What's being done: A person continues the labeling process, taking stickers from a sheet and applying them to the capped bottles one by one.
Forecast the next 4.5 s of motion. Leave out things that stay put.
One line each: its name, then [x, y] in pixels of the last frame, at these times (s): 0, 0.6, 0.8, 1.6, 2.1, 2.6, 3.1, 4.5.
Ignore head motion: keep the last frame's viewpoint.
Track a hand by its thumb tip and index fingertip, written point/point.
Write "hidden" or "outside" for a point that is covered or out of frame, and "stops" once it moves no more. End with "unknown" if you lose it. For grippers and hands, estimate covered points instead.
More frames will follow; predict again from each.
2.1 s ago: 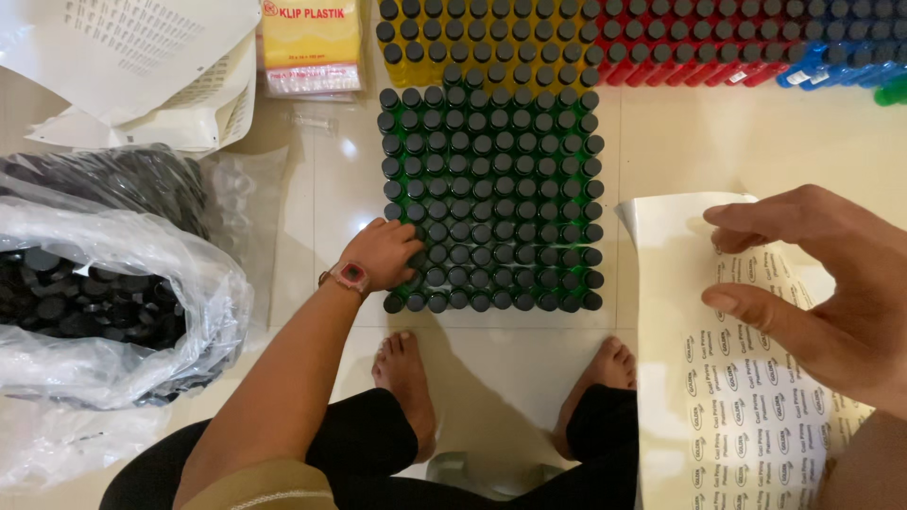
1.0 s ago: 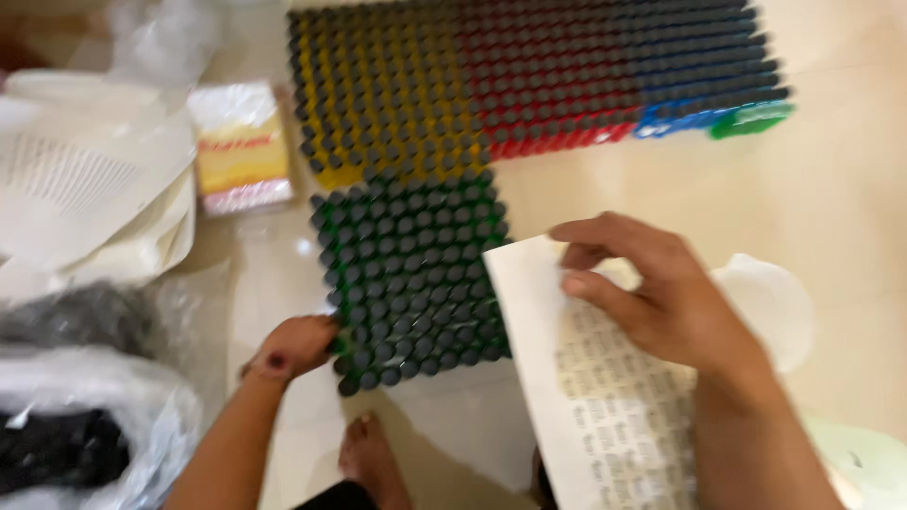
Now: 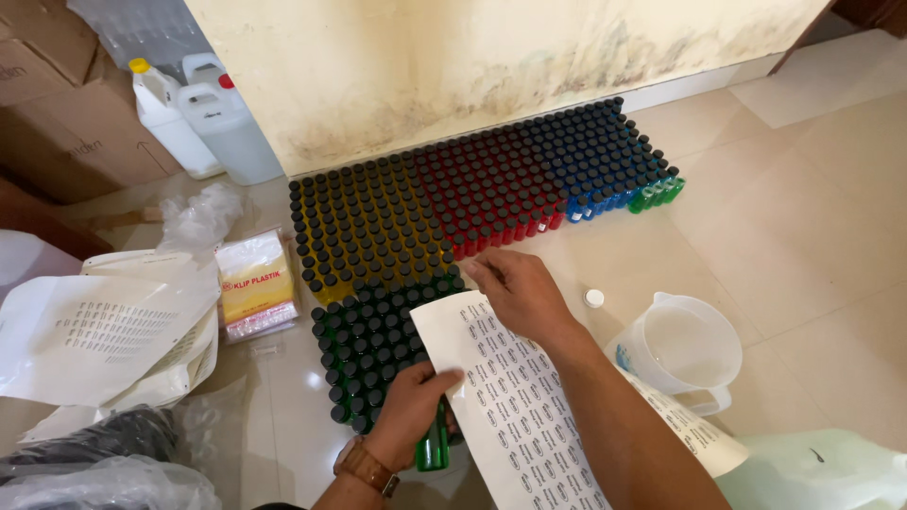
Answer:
white sticker sheet: [517, 404] [545, 380] [548, 381] [561, 407] [539, 388] stops
green bottle with black cap: [432, 436] [466, 411] [471, 414] [460, 397] [465, 387] [459, 382] stops
left hand: [462, 368]/[468, 380] [500, 350]/[497, 362] [509, 354]/[509, 369] [493, 327]/[496, 325] [478, 314]/[485, 308] [483, 319]/[487, 314] [476, 321]/[484, 316] [476, 311]/[483, 309]
right hand: [465, 264]/[475, 286] [490, 334]/[501, 352] [501, 327]/[514, 344] [500, 367]/[512, 377] [481, 305]/[495, 321] [476, 310]/[491, 306] [489, 304]/[489, 307] [480, 310]/[484, 309]

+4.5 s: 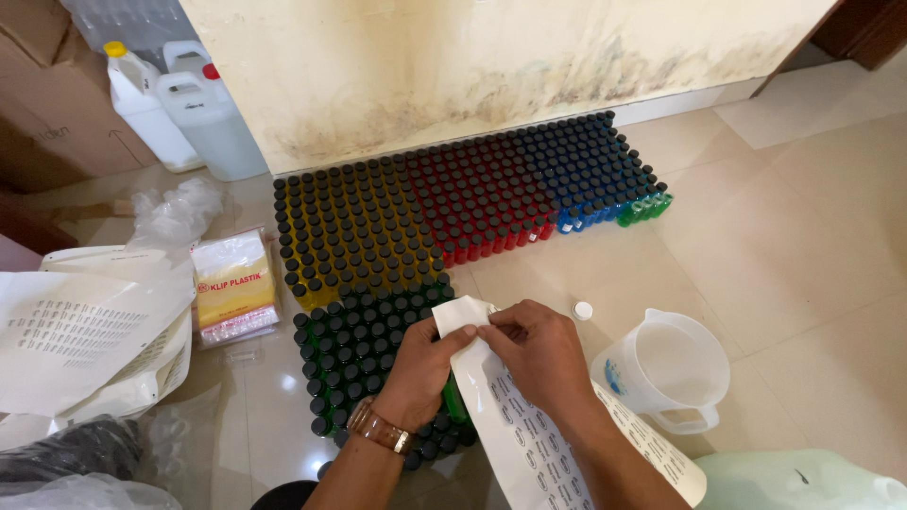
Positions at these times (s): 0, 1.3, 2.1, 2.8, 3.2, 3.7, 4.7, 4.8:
green bottle with black cap: [453, 399] [454, 406] [428, 386] [458, 356] [445, 359] [437, 369] [424, 368] [422, 358]
small white label sticker: hidden [493, 322] [513, 299] [487, 308] [477, 324] [485, 340] stops
left hand: [475, 327]/[482, 324] [482, 341]/[485, 335] [465, 329]/[438, 299] [494, 349]/[472, 295] [479, 357]/[469, 295] [418, 336]/[419, 280] [429, 321]/[418, 285] [409, 356]/[391, 289]
right hand: [481, 326]/[485, 325] [487, 332]/[488, 333] [526, 305]/[518, 319] [493, 318]/[488, 299] [483, 321]/[481, 315] [484, 347]/[490, 323] [483, 336]/[494, 323] [478, 340]/[489, 321]

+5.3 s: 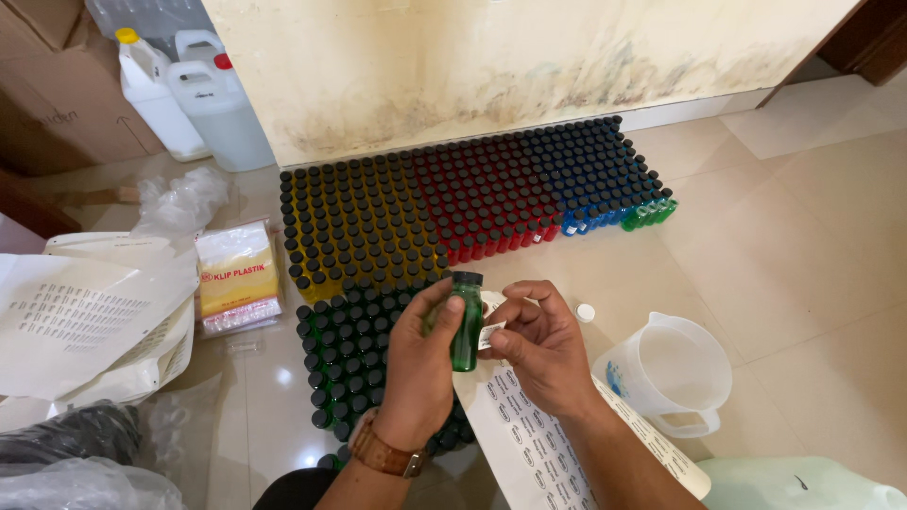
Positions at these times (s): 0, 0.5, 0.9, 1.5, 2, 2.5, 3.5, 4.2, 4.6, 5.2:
green bottle with black cap: [463, 323] [440, 330] [449, 302] [460, 300] [475, 306] stops
small white label sticker: [490, 336] [498, 338] [512, 327] [496, 336] [492, 328] stops
left hand: [457, 301]/[460, 282] [392, 293]/[421, 288] [431, 302]/[452, 274] [444, 306]/[461, 272] [469, 315]/[470, 272] [471, 318]/[471, 273] [468, 312]/[473, 277] stops
right hand: [495, 338]/[506, 294] [500, 341]/[512, 303] [517, 328]/[532, 300] [499, 338]/[503, 324] [495, 331]/[496, 299] [496, 328]/[529, 262] [493, 322]/[513, 279] [492, 319]/[526, 274] [491, 321]/[499, 294] [493, 322]/[506, 274]

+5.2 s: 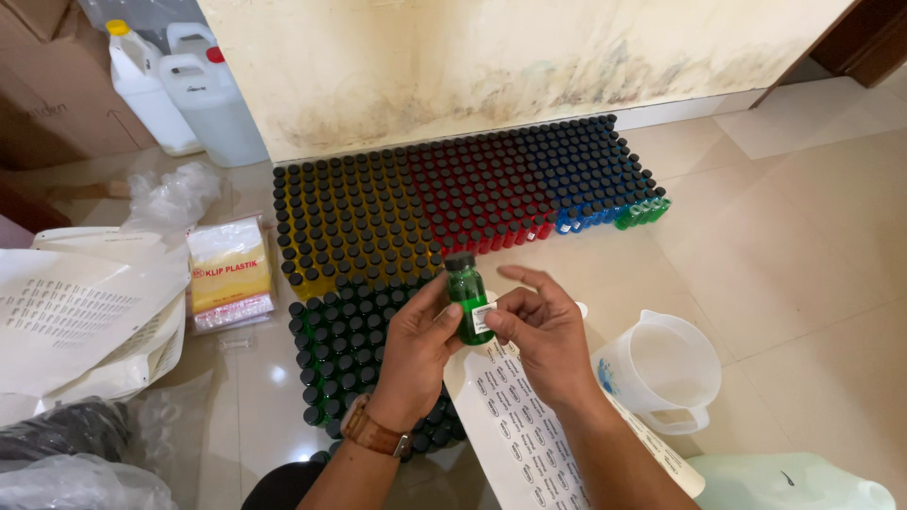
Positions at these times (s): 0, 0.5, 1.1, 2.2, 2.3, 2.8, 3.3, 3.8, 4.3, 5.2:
white sticker sheet: [531, 418] [531, 418] [531, 418] [540, 417] [543, 425] [557, 401] [557, 401] [557, 401] [554, 405] [524, 421]
green bottle with black cap: [469, 300] [471, 301] [473, 305] [378, 293] [338, 306] [238, 385] [289, 387] [301, 386] [332, 380] [332, 380]
green bottle with black cap: hidden hidden hidden hidden hidden [312, 413] [312, 413] [312, 413] [281, 409] [426, 354]
small white label sticker: [483, 317] [481, 315] [479, 314] [396, 300] [363, 310] hidden hidden hidden hidden hidden
left hand: [460, 306]/[461, 268] [464, 308]/[465, 267] [479, 317]/[479, 271] [378, 295]/[366, 261] [357, 309]/[338, 274] [276, 424]/[264, 406] [313, 446]/[302, 432] [318, 424]/[301, 414] [281, 411]/[259, 402] [464, 344]/[467, 340]
right hand: [485, 318]/[498, 270] [483, 313]/[517, 274] [477, 319]/[519, 270] [503, 318]/[498, 285] [506, 323]/[498, 295] [530, 332]/[519, 300] [535, 329]/[526, 301] [526, 327]/[515, 300] [550, 302]/[526, 288] [490, 318]/[491, 333]

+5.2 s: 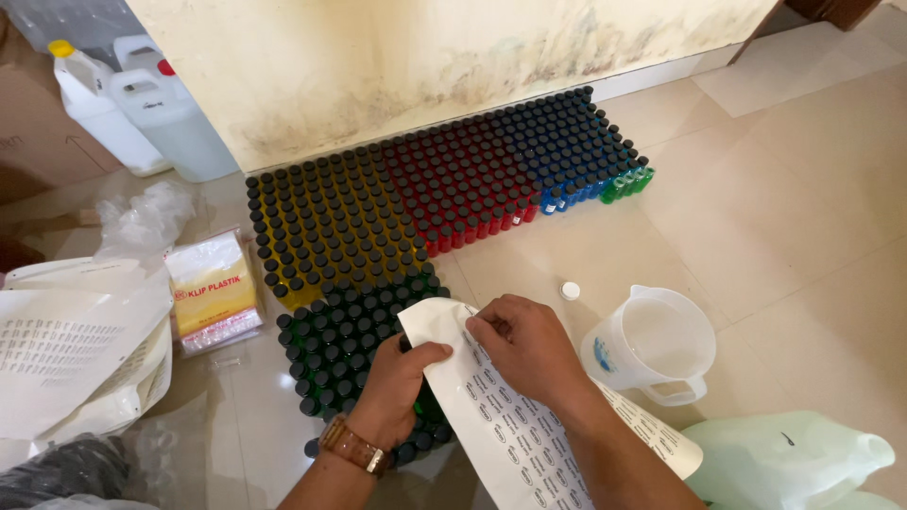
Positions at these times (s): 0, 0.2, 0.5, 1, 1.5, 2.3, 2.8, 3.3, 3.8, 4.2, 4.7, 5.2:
white sticker sheet: [517, 418] [507, 407] [513, 406] [524, 407] [518, 396] [529, 421] stops
green bottle with black cap: [411, 361] [414, 364] [416, 356] [424, 360] [417, 358] [418, 316] [439, 300] [458, 309] [462, 312] stops
small white label sticker: hidden hidden hidden [506, 348] [504, 314] [481, 327] [481, 330] [475, 333] [473, 333] [475, 334] stops
left hand: [448, 347]/[452, 342] [449, 344]/[454, 336] [459, 344]/[458, 329] [470, 348]/[474, 330] [458, 341]/[454, 317] [396, 290]/[399, 259] [437, 312]/[436, 267] [451, 320]/[450, 268] [453, 325]/[448, 275] [455, 325]/[450, 275] [457, 325]/[452, 276] [462, 340]/[456, 277]
right hand: [470, 319]/[474, 333] [457, 347]/[471, 335] [462, 338]/[475, 332] [480, 338]/[484, 347] [513, 312]/[517, 327] [484, 329]/[496, 317] [488, 329]/[495, 319] [479, 332]/[501, 281] [475, 331]/[508, 284] stops

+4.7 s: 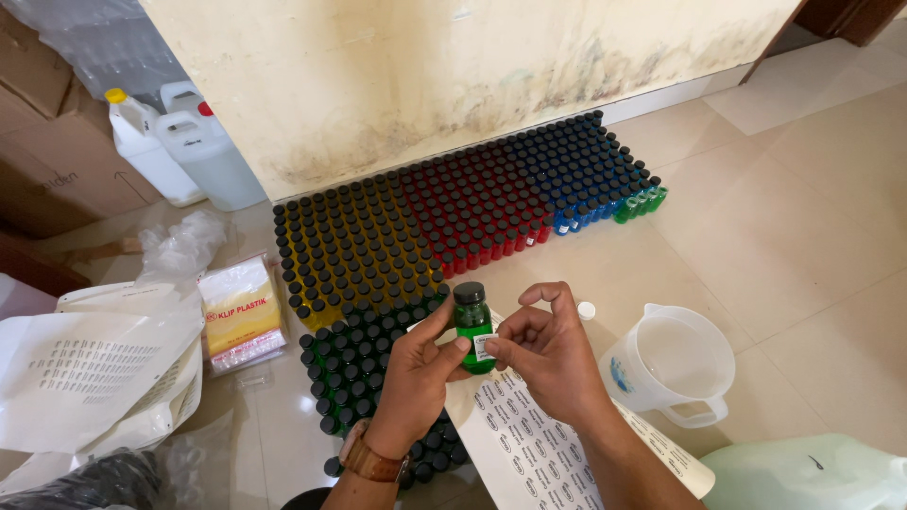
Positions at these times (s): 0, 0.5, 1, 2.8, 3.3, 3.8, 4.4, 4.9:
white sticker sheet: [531, 428] [531, 428] [531, 428] [531, 428] [531, 428] [531, 428] [471, 350] [518, 391]
green bottle with black cap: [475, 329] [477, 329] [479, 330] [308, 443] [321, 446] [327, 430] stops
green bottle with black cap: hidden hidden hidden [316, 417] [316, 417] [316, 417] [321, 410] [281, 376]
left hand: [467, 339]/[462, 293] [471, 353]/[465, 294] [499, 377]/[482, 300] [315, 460]/[313, 437] [321, 460]/[324, 439] [343, 442]/[331, 435] [346, 430]/[327, 437] [273, 386]/[258, 370]
right hand: [487, 343]/[520, 305] [484, 348]/[519, 304] [476, 356]/[502, 307] outside outside outside outside [511, 302]/[497, 303]

